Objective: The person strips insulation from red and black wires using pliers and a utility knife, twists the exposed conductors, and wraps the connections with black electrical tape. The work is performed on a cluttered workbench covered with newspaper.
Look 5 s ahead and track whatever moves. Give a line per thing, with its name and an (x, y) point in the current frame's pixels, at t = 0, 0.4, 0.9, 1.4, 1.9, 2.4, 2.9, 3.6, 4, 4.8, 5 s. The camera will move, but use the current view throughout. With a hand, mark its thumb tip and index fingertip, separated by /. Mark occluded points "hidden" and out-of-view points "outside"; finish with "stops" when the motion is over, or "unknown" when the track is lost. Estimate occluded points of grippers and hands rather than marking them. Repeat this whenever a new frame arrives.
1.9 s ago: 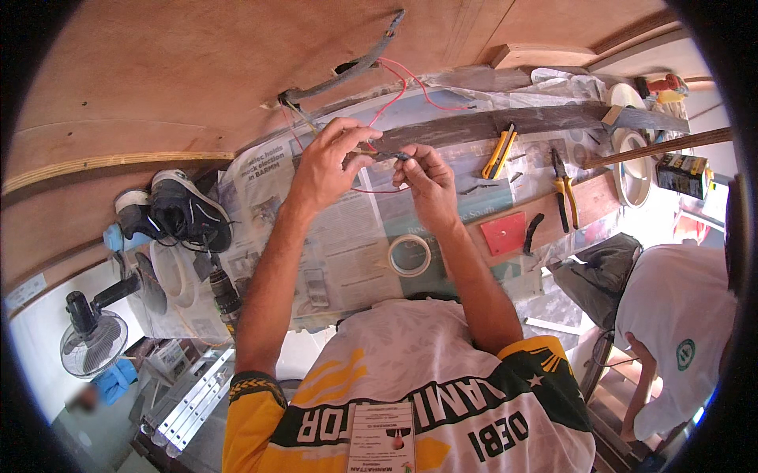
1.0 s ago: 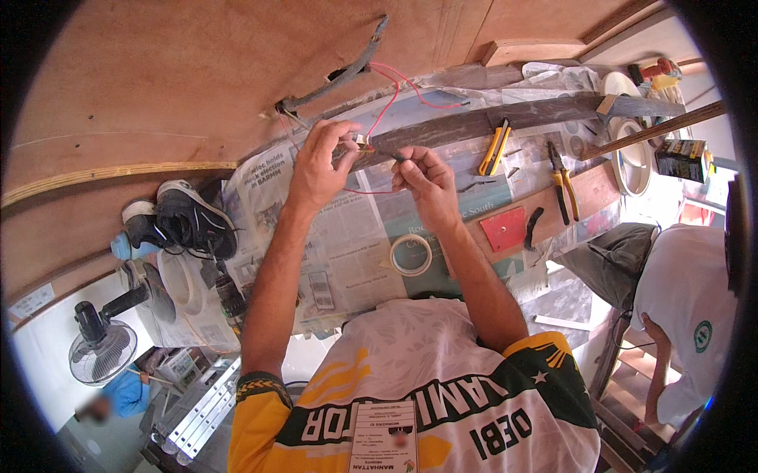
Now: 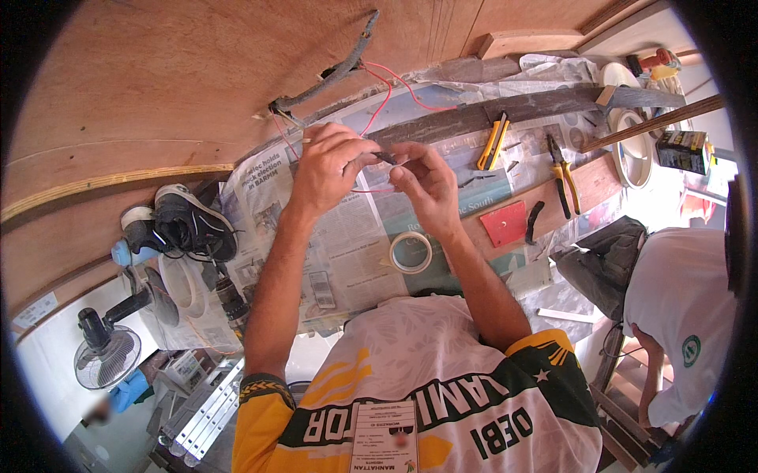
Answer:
bunch of spliced electrical wires: (308, 137) (335, 136) (328, 132) (321, 131) (317, 133) (319, 138) (321, 139) (365, 127) (327, 137) (331, 135) (363, 129)
strip of black electrical tape: (383, 156) (406, 152) (403, 143) (401, 128) (396, 133) (400, 136) (393, 147) (396, 142) (398, 148) (394, 153) (393, 146)
left hand: (372, 159)/(375, 147) (392, 153)/(389, 148) (391, 142)/(392, 134) (388, 128)/(389, 121) (382, 132)/(382, 124) (379, 154)/(382, 144) (385, 149)/(386, 142) (376, 132)/(373, 123) (376, 158)/(379, 149) (385, 148)/(383, 142) (381, 134)/(380, 126)
right hand: (394, 168)/(394, 155) (407, 156)/(411, 150) (411, 157)/(408, 147) (412, 128)/(402, 137) (395, 141)/(398, 147) (413, 128)/(406, 120) (400, 159)/(399, 149) (406, 191)/(403, 170) (401, 134)/(399, 136) (392, 175)/(389, 166) (401, 193)/(390, 169)

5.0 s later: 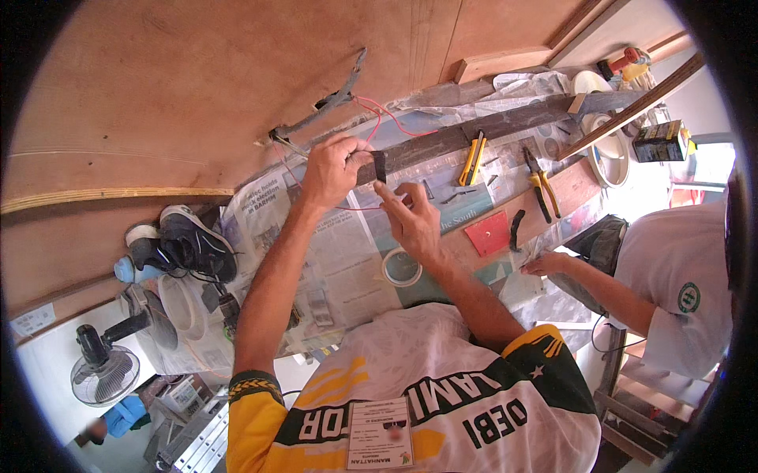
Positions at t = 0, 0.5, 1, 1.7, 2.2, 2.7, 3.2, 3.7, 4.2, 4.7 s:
bunch of spliced electrical wires: (353, 153) (360, 161) (318, 164) (312, 158) (355, 153) (327, 163) (358, 156) (357, 157) (350, 148) (367, 159)
strip of black electrical tape: (380, 167) (378, 168) (380, 175) (382, 182) (380, 165) (383, 161) (384, 189) (366, 173) (364, 171) (403, 184)
left hand: (369, 157)/(368, 150) (370, 165)/(370, 156) (368, 177)/(367, 170) (373, 154)/(371, 146) (367, 159)/(365, 151) (359, 184)/(362, 179) (367, 161)/(363, 154) (366, 161)/(364, 153) (362, 153)/(366, 145) (372, 162)/(375, 153)
right hand: (389, 210)/(378, 188) (399, 220)/(389, 200) (384, 160)/(382, 170) (385, 232)/(376, 216) (389, 172)/(374, 181) (379, 156)/(389, 161) (401, 247)/(374, 222) (383, 183)/(382, 168) (366, 177)/(361, 167) (410, 200)/(418, 201)

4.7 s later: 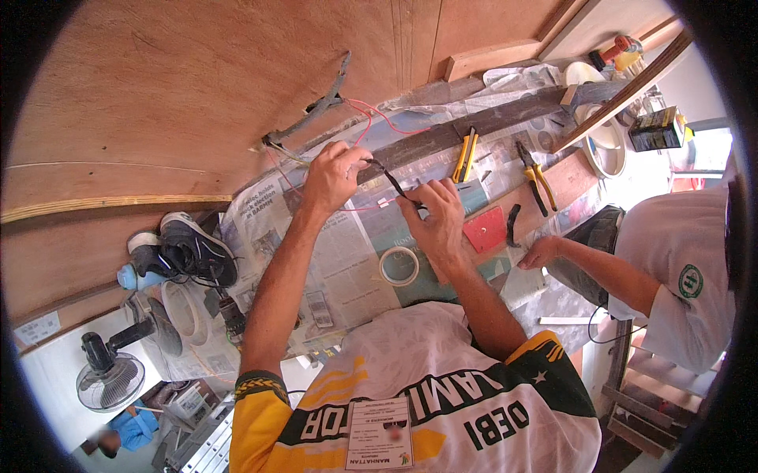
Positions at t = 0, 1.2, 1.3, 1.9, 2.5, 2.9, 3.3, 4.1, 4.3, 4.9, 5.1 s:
bunch of spliced electrical wires: (359, 161) (361, 166) (358, 165) (358, 171) (333, 138) (355, 161) (356, 166) (320, 170) (320, 160) hidden hidden
strip of black electrical tape: (394, 183) (392, 175) (388, 174) (399, 161) (375, 166) (378, 166) (384, 172) (381, 175) (382, 137) hidden hidden
left hand: (364, 163)/(366, 155) (357, 172)/(361, 164) (356, 172)/(361, 164) (364, 175)/(364, 169) (340, 144)/(339, 137) (365, 164)/(363, 157) (369, 170)/(366, 161) (365, 185)/(369, 177) (368, 177)/(367, 175) (355, 136)/(357, 136) (360, 142)/(359, 139)
right hand: (402, 199)/(410, 199) (462, 190)/(462, 182) (448, 198)/(443, 191) (387, 177)/(393, 176) (408, 213)/(395, 199) (394, 170)/(376, 181) (395, 164)/(383, 180) (376, 160)/(379, 165) (378, 157)/(385, 157) (362, 191)/(353, 178) (356, 165)/(349, 153)

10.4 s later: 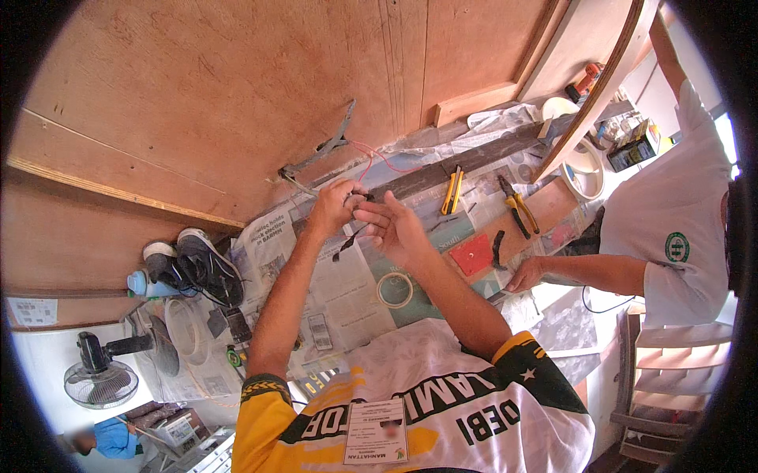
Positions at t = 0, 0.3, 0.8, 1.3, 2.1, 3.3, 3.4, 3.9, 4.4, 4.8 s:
strip of black electrical tape: (354, 234) (371, 214) (372, 191) (371, 212) (375, 205) (374, 224) (370, 229) (370, 243) (362, 179) (371, 223)
right hand: (386, 195)/(364, 208) (382, 205)/(367, 217) (373, 173)/(368, 181) (380, 244)/(367, 236) (383, 194)/(363, 212) (389, 280)/(368, 269) (384, 279)/(371, 259) (383, 194)/(373, 203) (368, 174)/(368, 173) (375, 278)/(365, 260)

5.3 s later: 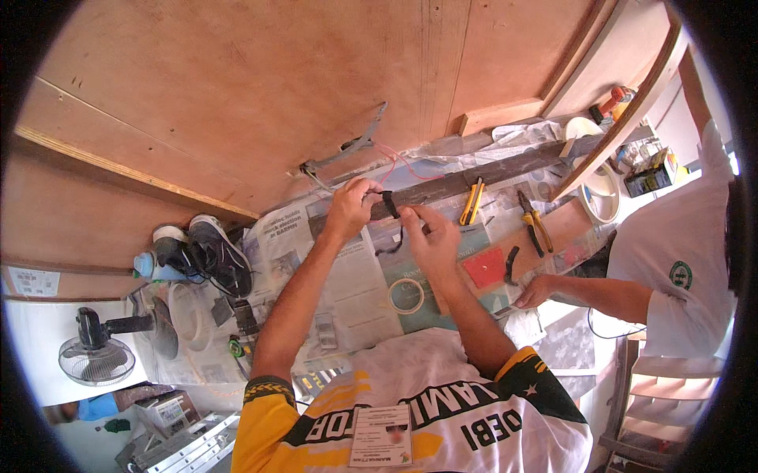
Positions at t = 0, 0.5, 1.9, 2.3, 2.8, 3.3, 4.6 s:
strip of black electrical tape: (396, 215) (384, 213) (400, 214) (387, 190) (383, 190) (393, 179) (387, 238)
left hand: (376, 197)/(376, 189) (371, 206)/(372, 199) (370, 182)/(370, 178) (373, 185)/(372, 180) (370, 200)/(370, 193) (375, 198)/(373, 190) (375, 197)/(380, 190)
right hand: (405, 211)/(397, 215) (393, 199)/(388, 210) (394, 276)/(391, 254) (399, 205)/(387, 210) (387, 178)/(386, 186) (392, 179)/(385, 184) (414, 215)/(415, 212)

